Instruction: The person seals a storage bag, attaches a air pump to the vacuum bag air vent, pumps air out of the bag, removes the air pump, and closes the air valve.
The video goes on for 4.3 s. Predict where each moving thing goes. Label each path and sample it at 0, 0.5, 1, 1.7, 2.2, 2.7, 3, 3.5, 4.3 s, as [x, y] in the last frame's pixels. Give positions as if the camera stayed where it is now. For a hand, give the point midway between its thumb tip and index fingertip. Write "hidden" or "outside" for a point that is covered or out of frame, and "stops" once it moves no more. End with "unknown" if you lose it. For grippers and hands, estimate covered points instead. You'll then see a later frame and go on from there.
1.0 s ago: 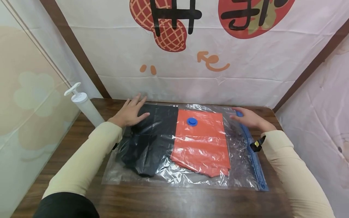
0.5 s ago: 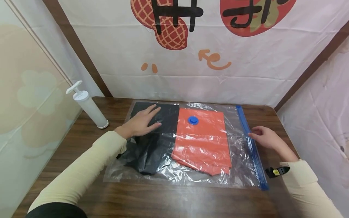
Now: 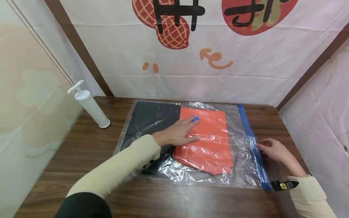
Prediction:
clear vacuum storage bag with blue zipper, holding clothes: [187, 144] [187, 144] [186, 143] [187, 142] [182, 142] [177, 141] stops
left hand: [193, 128] [219, 139] [215, 144] [215, 145] [215, 145] [212, 143] [209, 150] [210, 147] [200, 137]
right hand: [253, 143] [250, 144] [248, 145] [244, 143] [227, 134] [215, 130] [217, 128] [214, 128] [203, 127]

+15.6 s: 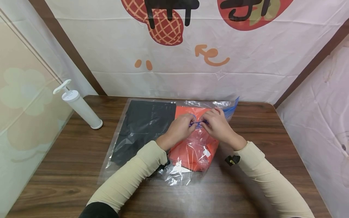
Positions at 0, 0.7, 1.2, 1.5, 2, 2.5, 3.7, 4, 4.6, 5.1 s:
left hand: [188, 124] [185, 126] [184, 126] [184, 125] [184, 124] [183, 124] [192, 120] [191, 119] [193, 119] [195, 121]
right hand: [194, 123] [195, 122] [196, 122] [196, 121] [198, 120] [200, 119] stops

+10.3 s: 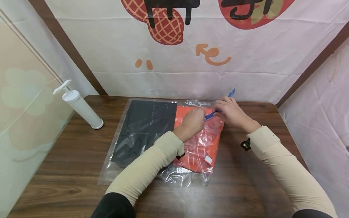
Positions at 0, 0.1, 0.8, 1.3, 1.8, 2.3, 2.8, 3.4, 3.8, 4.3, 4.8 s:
left hand: [196, 119] [196, 118] [195, 119] [200, 116] stops
right hand: [207, 113] [208, 112] [207, 112] [206, 113] [208, 110] [209, 112] [211, 109] [213, 109] [214, 108] [218, 106] [219, 106]

